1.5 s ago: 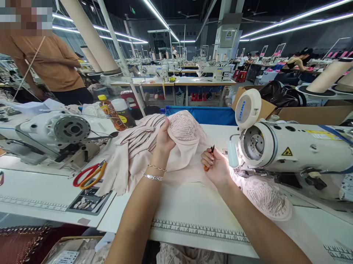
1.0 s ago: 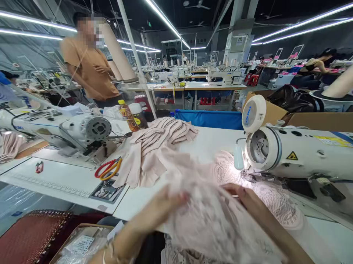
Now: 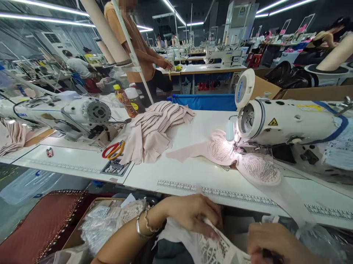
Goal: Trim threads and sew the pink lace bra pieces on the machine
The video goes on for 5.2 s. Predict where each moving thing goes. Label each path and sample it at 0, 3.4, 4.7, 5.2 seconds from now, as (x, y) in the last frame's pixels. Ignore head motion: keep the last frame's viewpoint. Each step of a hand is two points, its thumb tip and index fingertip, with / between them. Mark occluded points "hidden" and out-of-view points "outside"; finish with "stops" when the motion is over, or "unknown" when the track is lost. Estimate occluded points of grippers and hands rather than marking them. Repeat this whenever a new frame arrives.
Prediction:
pink lace bra: (207, 246) (224, 188) (236, 184) (230, 207)
orange thread snips: hidden (257, 224) (263, 217) (263, 228)
left hand: (226, 243)/(210, 241) (185, 175)/(192, 168) (185, 171)/(193, 162) (201, 182)/(221, 186)

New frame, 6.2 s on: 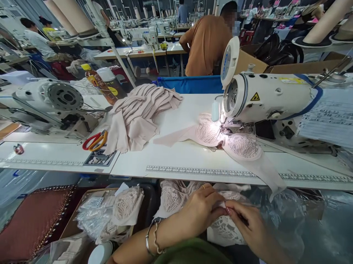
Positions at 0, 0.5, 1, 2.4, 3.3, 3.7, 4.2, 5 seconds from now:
pink lace bra: (225, 224) (224, 210) (220, 201) (231, 213) (233, 213) (229, 212) (227, 211) (234, 219)
orange thread snips: (240, 217) hidden hidden (257, 207) (243, 195) (239, 195) (245, 191) (236, 195)
left hand: (230, 211)/(230, 202) (219, 200)/(217, 200) (203, 187)/(199, 186) (232, 200)/(223, 206) (240, 198)/(232, 204) (238, 196)/(234, 201) (235, 195)/(233, 201) (224, 233)/(218, 229)
right hand: (226, 207)/(221, 213) (233, 205)/(229, 209) (250, 207)/(251, 211) (238, 202)/(243, 205) (241, 190)/(239, 199) (237, 191)/(232, 195) (243, 187)/(238, 191) unknown

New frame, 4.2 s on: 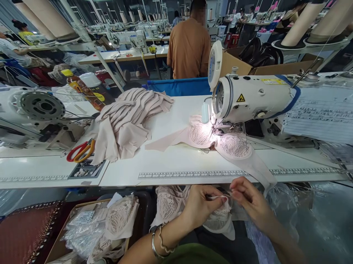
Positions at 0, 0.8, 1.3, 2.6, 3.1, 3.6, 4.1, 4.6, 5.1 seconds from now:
pink lace bra: (220, 216) (227, 222) (189, 204) (177, 179) stops
orange thread snips: (238, 191) (231, 196) (228, 197) (230, 142) (229, 143) (229, 143) (228, 143) (226, 145) (225, 145)
left hand: (228, 197)/(227, 202) (220, 238)/(215, 233) (183, 197)/(185, 198) (207, 141)/(210, 144) (207, 137)/(209, 141) (207, 136)/(208, 139) (220, 156)/(214, 147) (214, 150)/(215, 143) (207, 142)/(212, 139)

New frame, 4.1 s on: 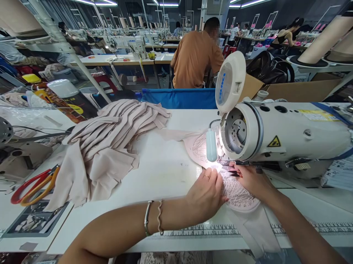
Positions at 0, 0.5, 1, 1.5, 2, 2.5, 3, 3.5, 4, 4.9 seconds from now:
pink lace bra: (221, 172) (221, 172) (220, 172) (213, 170) (211, 170) (208, 164) (208, 162) (207, 158) (202, 151) (198, 145)
orange thread snips: (236, 173) (234, 178) (233, 178) (232, 179) (235, 184) (232, 186) (233, 185) (233, 183) (231, 185) hidden
left hand: (228, 197)/(220, 184) (221, 189)/(222, 179) (211, 176)/(218, 172) (217, 180)/(221, 179) (217, 177)/(220, 179) (212, 171)/(213, 176) (212, 174)/(216, 177) (213, 172)/(210, 178) (216, 176)/(213, 176) (209, 173)/(216, 173)
right hand: (238, 173)/(229, 168) (243, 175)/(222, 167) (240, 174)/(222, 167) (241, 177)/(221, 167) (242, 176)/(223, 176) (235, 179)/(221, 180) (239, 176)/(221, 176) (240, 175)/(220, 172) (239, 177)/(222, 176) (245, 180)/(225, 175)

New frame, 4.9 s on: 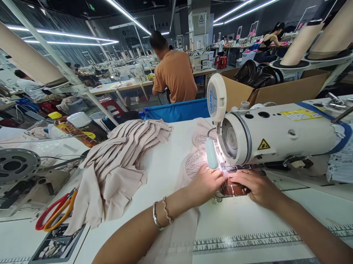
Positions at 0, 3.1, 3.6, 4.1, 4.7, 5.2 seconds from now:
pink lace bra: hidden (214, 233) (216, 237) (204, 239) (213, 222) (253, 214)
pink lace bra: (200, 154) (198, 143) stops
orange thread snips: hidden (230, 230) (230, 221) (214, 249) (232, 227) (244, 183)
left hand: (215, 181)/(223, 180) (222, 236)/(209, 256) (197, 219)/(211, 221) unknown
right hand: (252, 184)/(231, 181) (213, 227)/(227, 239) (211, 221)/(222, 232) (199, 239)/(216, 257) (230, 226)/(226, 234) (245, 180)/(244, 184)

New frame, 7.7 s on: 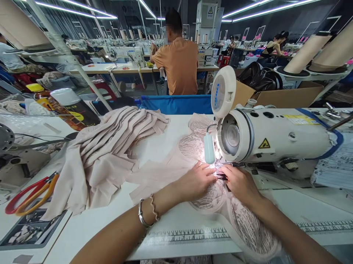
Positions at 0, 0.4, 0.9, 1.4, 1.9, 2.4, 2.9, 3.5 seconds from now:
pink lace bra: (227, 202) (227, 208) (227, 201) (224, 197) (224, 191) (224, 191) (224, 188) (223, 188)
orange thread snips: (222, 176) (237, 204) (233, 189) (230, 186) (233, 184) (237, 185) (233, 182) (242, 193)
left hand: (211, 182)/(215, 183) (221, 196)/(220, 187) (219, 192)/(224, 188) (224, 198)/(216, 184) (223, 197)/(216, 178) (219, 185)/(216, 179) (219, 185)/(215, 177) (217, 182)/(214, 180)
right hand: (229, 175)/(220, 174) (232, 196)/(236, 202) (240, 190)/(221, 175) (237, 184)/(218, 173) (238, 179)/(219, 173) (242, 185)/(231, 179) (241, 179)/(219, 170) (247, 185)/(226, 180)

